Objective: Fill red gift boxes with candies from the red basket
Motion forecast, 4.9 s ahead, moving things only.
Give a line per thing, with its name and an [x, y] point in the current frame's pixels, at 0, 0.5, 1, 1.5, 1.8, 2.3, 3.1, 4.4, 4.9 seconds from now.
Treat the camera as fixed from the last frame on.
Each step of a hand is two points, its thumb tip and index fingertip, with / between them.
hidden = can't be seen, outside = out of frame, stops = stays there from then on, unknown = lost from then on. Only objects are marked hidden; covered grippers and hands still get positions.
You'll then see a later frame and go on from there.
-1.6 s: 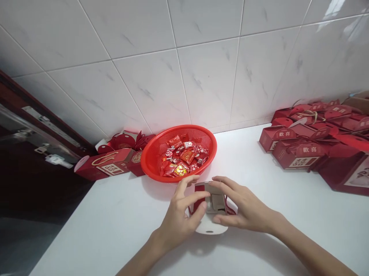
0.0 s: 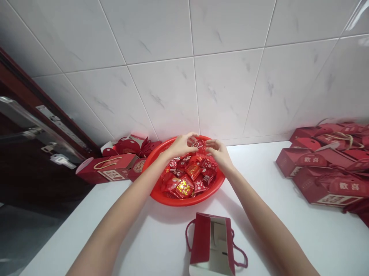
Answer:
bunch of red and white wrapped candies: [199, 146] [201, 148] [204, 147] [210, 145] stops
left hand: [197, 150]/[200, 139] [201, 146]/[200, 142] [201, 146]/[202, 148] [197, 162]/[203, 163] [198, 156]/[200, 150] [197, 151]/[200, 149] [200, 175]/[200, 170] [190, 159]/[190, 161] [180, 161]/[177, 158]
right hand: [206, 149]/[205, 143] [200, 147]/[202, 147] [201, 146]/[204, 147] [208, 144]/[211, 144] stops

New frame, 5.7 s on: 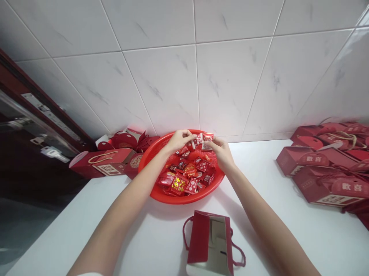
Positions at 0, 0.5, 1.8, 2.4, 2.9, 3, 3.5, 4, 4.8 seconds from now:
left hand: [200, 136]/[192, 140] [199, 139]/[193, 141] [205, 142]/[204, 138] [182, 149]/[183, 144] [178, 156]/[179, 154] [179, 154]/[180, 152] [180, 156]/[183, 151] [176, 149]/[177, 147] [200, 156]/[205, 154]

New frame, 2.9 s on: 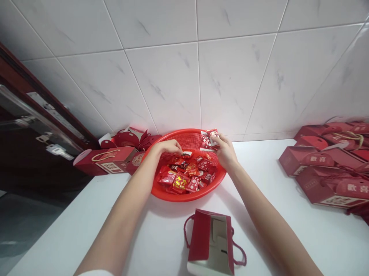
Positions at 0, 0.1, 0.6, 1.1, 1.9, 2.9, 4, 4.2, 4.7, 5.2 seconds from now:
left hand: [179, 155]/[181, 153] [180, 152]/[182, 151] [182, 155]/[185, 149] [178, 148]/[179, 146] [202, 155]/[207, 153] [193, 157]/[198, 156] [189, 157]/[193, 156] [190, 157]/[194, 156] [193, 163]/[190, 161] unknown

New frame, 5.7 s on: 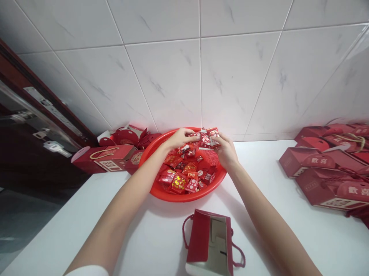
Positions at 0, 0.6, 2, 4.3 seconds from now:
bunch of red and white wrapped candies: [206, 138] [215, 140] [209, 255] [192, 236]
left hand: [202, 140]/[196, 143] [207, 178]/[205, 168] [201, 245]/[198, 253] [183, 228]/[197, 211]
right hand: [210, 137]/[210, 135] [224, 138]/[219, 133] outside [208, 234]/[207, 249]

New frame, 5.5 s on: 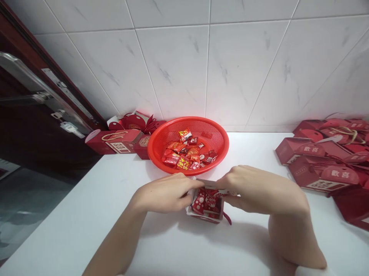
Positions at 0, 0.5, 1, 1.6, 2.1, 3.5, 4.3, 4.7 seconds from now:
red gift box with cord handles: [206, 202] [206, 205] [206, 203] [209, 202] [210, 201] [211, 201] [216, 205] [214, 219]
left hand: [188, 198]/[200, 203] [186, 206]/[199, 200] [187, 205]/[198, 197] [193, 203]/[212, 193] [206, 212]/[212, 188] [207, 197]/[209, 198] [200, 206]/[204, 193] [189, 187]/[194, 179]

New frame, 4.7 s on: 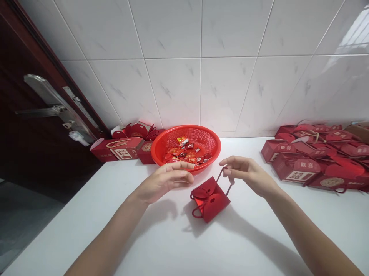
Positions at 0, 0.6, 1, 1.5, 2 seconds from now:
red gift box with cord handles: [210, 199] [214, 198] [215, 198] [214, 190] [222, 191]
left hand: [190, 174]/[193, 171] [201, 190]/[199, 184] [202, 201]/[200, 182] [197, 165]/[208, 155] [218, 169]/[219, 150]
right hand: [221, 175]/[218, 171] [219, 175]/[215, 173] [218, 176]/[215, 174] [216, 171]/[214, 165] [222, 169]/[220, 160]

